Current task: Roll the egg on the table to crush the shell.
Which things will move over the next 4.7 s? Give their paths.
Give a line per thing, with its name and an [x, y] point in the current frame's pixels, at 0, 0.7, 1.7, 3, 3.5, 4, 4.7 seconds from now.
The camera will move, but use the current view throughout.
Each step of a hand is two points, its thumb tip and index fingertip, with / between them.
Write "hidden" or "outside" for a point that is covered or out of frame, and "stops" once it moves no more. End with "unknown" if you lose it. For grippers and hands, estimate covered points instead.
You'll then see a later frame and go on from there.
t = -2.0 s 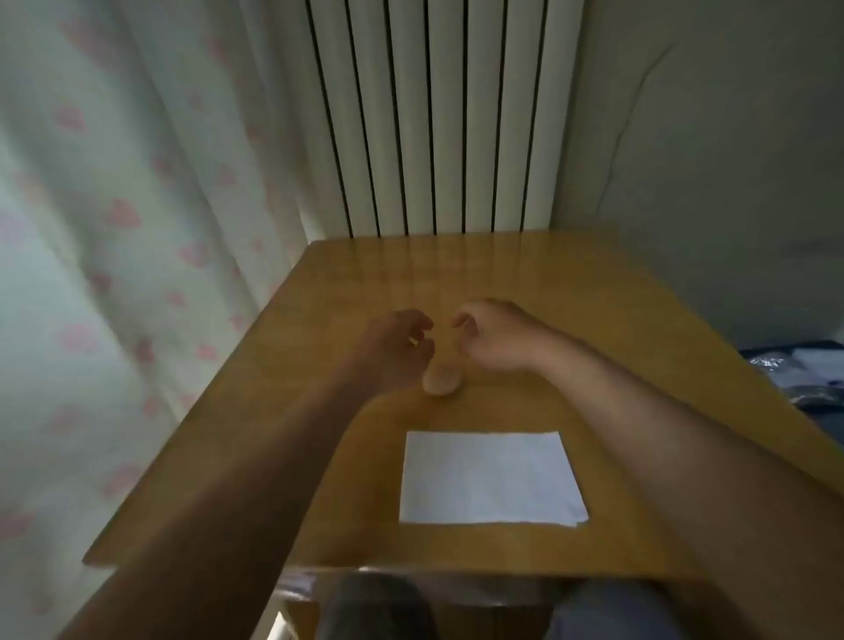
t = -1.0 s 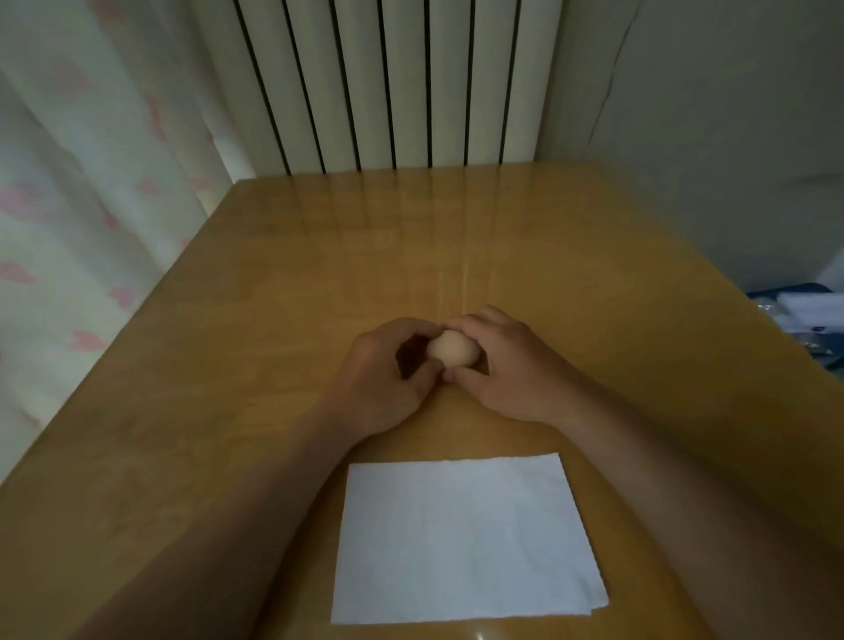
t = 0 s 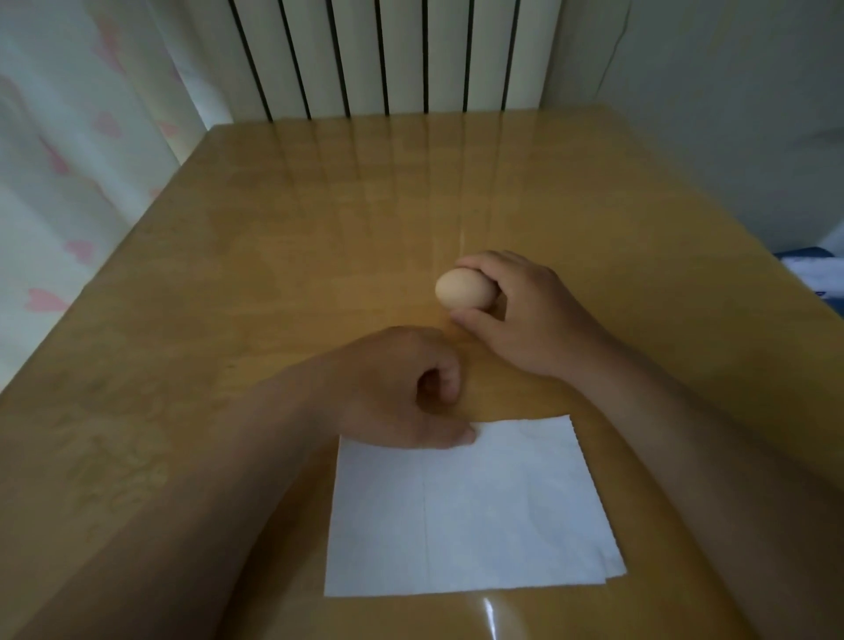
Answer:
egg: [466, 289] [473, 278] [472, 277] [454, 297] [459, 293] [456, 293] [447, 297]
white paper towel: [468, 505] [455, 398] [467, 397] stops
left hand: [477, 428]/[452, 406] [441, 353]/[427, 351] [443, 310]/[427, 315] [447, 328]/[449, 274] [422, 305]/[428, 266] [432, 318]/[433, 267] [429, 303]/[432, 276]
right hand: [450, 310]/[453, 262] [455, 301]/[465, 249] [463, 290]/[467, 250] [442, 300]/[443, 284] [454, 308]/[453, 267] [454, 300]/[455, 272] [453, 304]/[448, 292]

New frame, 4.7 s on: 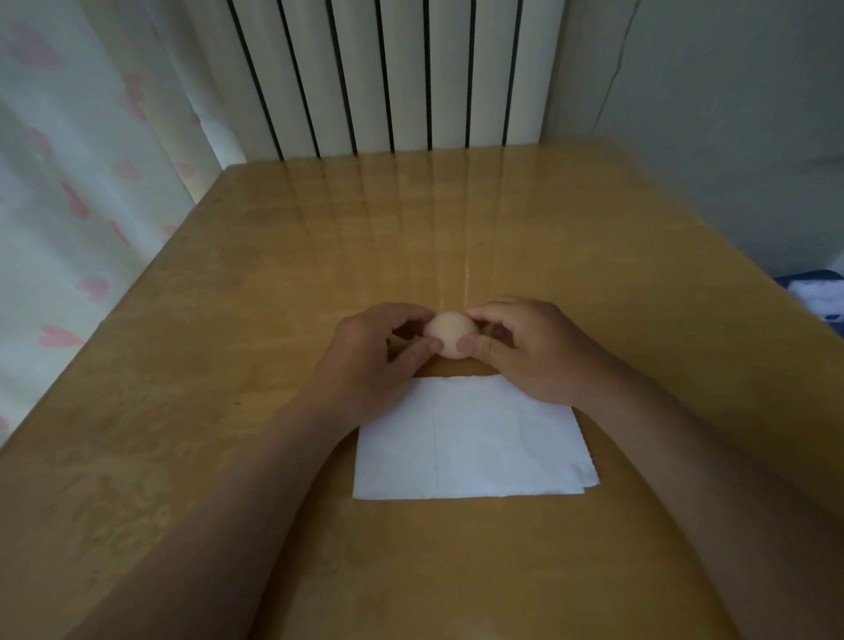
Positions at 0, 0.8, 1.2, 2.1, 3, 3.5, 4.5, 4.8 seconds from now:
egg: [451, 334] [468, 327] [470, 321] [447, 332] [448, 331] [449, 328] [444, 325] [442, 326]
left hand: [434, 339]/[437, 313] [395, 324]/[407, 292] [398, 328]/[411, 295] [448, 354]/[447, 305] [442, 348]/[441, 308] [442, 348]/[442, 305] [447, 342]/[437, 295] [448, 339]/[438, 302]
right hand: [457, 340]/[453, 327] [459, 341]/[451, 293] [463, 336]/[460, 289] [448, 351]/[437, 304] [460, 323]/[449, 297] [458, 335]/[447, 299] [457, 329]/[444, 296] [458, 339]/[445, 296]

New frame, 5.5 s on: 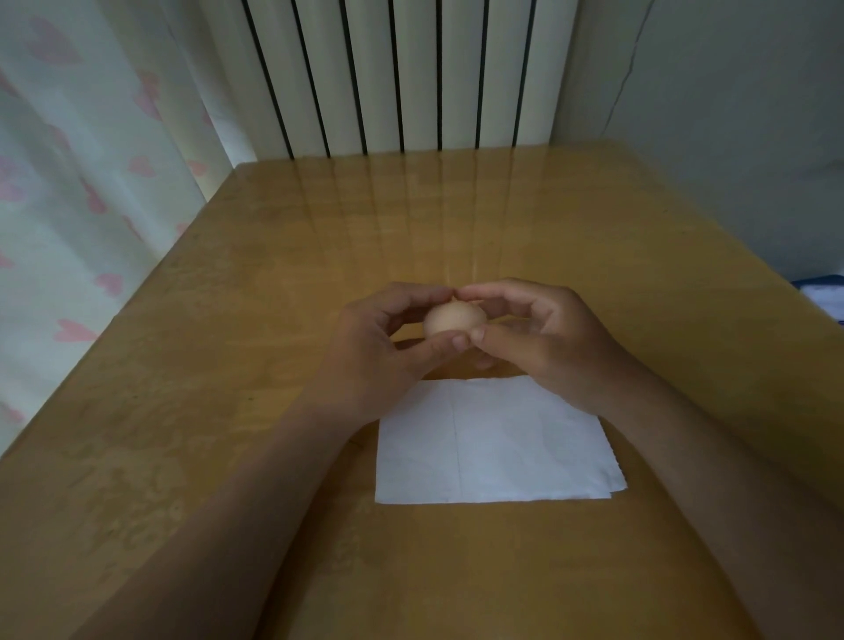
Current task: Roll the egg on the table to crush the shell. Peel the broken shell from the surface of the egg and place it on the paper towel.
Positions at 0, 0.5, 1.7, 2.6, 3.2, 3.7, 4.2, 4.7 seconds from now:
pale eggshell fragment: hidden hidden hidden [501, 336] [499, 437] stops
left hand: [464, 340]/[456, 294] [455, 332]/[456, 295] [460, 344]/[456, 307] [446, 332]/[440, 295] [450, 336]/[445, 299] [454, 338]/[444, 299] [473, 358]/[460, 311] [463, 355]/[455, 314]
right hand: [469, 332]/[459, 292] [478, 324]/[465, 295] [479, 331]/[475, 324] [495, 341]/[502, 347] [488, 400]/[467, 400] [490, 390]/[463, 395] [470, 332]/[484, 345] [491, 353]/[488, 354]

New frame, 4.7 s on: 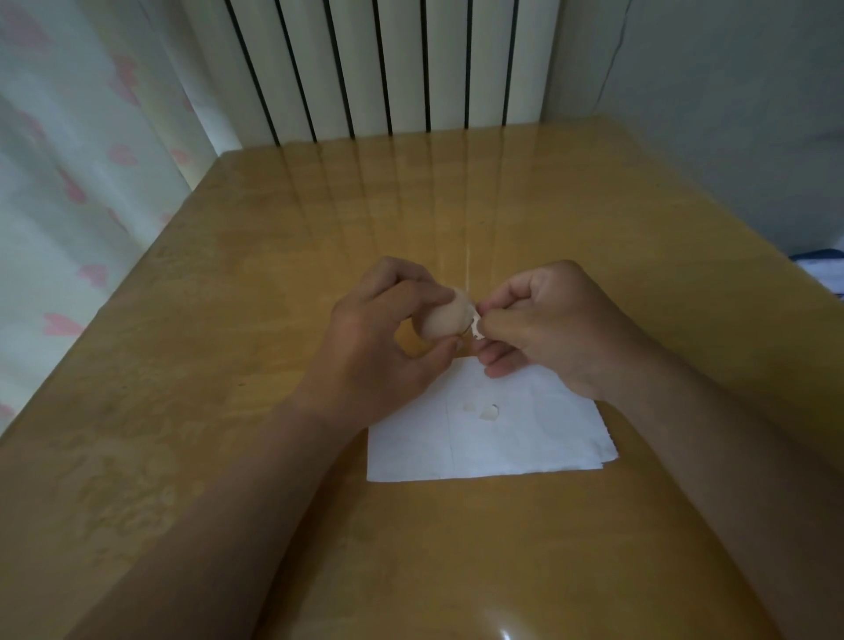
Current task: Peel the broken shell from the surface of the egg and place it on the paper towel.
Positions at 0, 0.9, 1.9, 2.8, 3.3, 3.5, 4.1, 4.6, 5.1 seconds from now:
egg: [443, 314] [433, 309] [440, 315] [438, 306] [421, 292] [422, 294] [438, 298] [436, 302] [421, 295]
brown eggshell fragment: [476, 325] [470, 384] stops
tiny eggshell fragment: hidden hidden hidden [468, 326] [460, 394] stops
curved eggshell fragment: hidden hidden hidden hidden hidden hidden hidden [464, 330] [455, 392]
left hand: [452, 331]/[442, 291] [438, 315]/[432, 277] [458, 330]/[445, 281] [455, 322]/[437, 277] [424, 293]/[418, 267] [426, 295]/[422, 269] [456, 323]/[430, 273] [449, 316]/[432, 272] [418, 291]/[421, 275]
right hand: [480, 329]/[477, 331] [458, 301]/[479, 319] [460, 322]/[453, 298] [473, 327]/[463, 301] [467, 374]/[450, 378] [460, 383]/[456, 373] [454, 317]/[457, 331] [465, 328]/[471, 339] [462, 373]/[442, 376]

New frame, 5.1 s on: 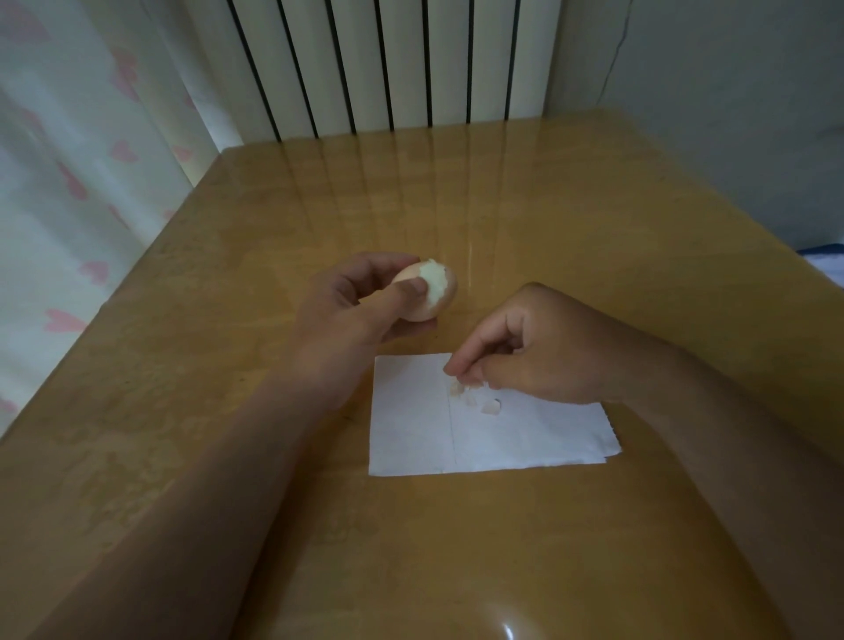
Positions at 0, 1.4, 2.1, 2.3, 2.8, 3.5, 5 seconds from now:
egg: [423, 290] [439, 300] [437, 299] [426, 294] [426, 298] [439, 308] [433, 310]
brown eggshell fragment: hidden hidden [472, 310] [470, 322] [448, 395] stops
left hand: [420, 287]/[423, 270] [455, 318]/[436, 277] [449, 303]/[435, 274] [425, 289]/[427, 267] [420, 283]/[430, 270] [434, 291]/[443, 276] [422, 294]/[441, 277]
right hand: [464, 368]/[444, 371] [465, 315]/[463, 323] [479, 307]/[481, 328] [473, 312]/[472, 335] [460, 382]/[471, 382] [459, 329]/[455, 302] [458, 317]/[452, 297]

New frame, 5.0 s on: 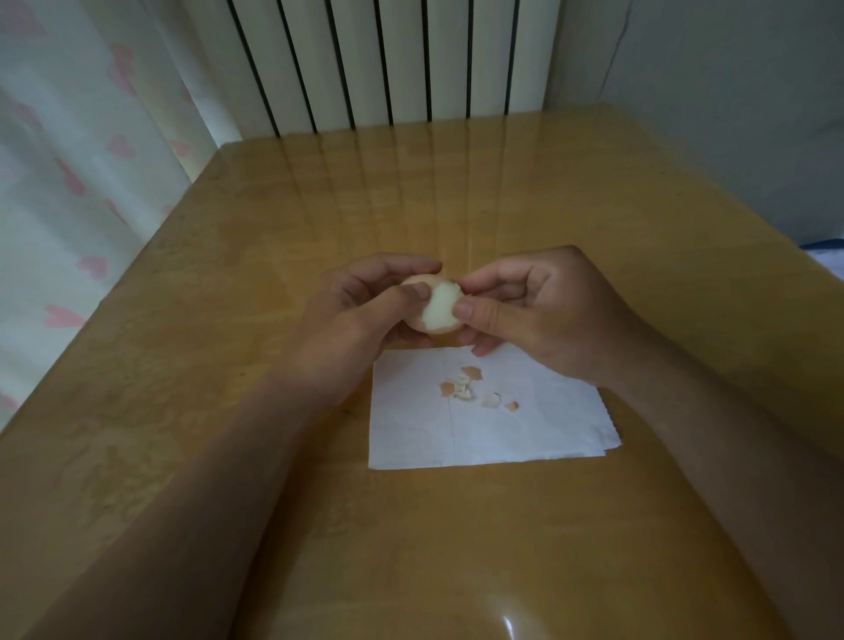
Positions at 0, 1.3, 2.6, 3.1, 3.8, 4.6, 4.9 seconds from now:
egg: [433, 303] [421, 280] [447, 296] [447, 292] [438, 285] stops
white eggshell fragment: hidden hidden hidden [479, 301] [474, 293] [476, 381] [476, 381]
left hand: [421, 288]/[440, 270] [407, 279]/[418, 252] [443, 305]/[444, 264] [434, 286]/[441, 261] [421, 269]/[432, 259] [460, 312]/[428, 268] [477, 325]/[424, 262]
right hand: [458, 310]/[451, 290] [463, 328]/[445, 327] [473, 306]/[465, 288] [479, 301]/[462, 293] [477, 305]/[462, 293] [449, 283]/[460, 284] [457, 297]/[452, 273]

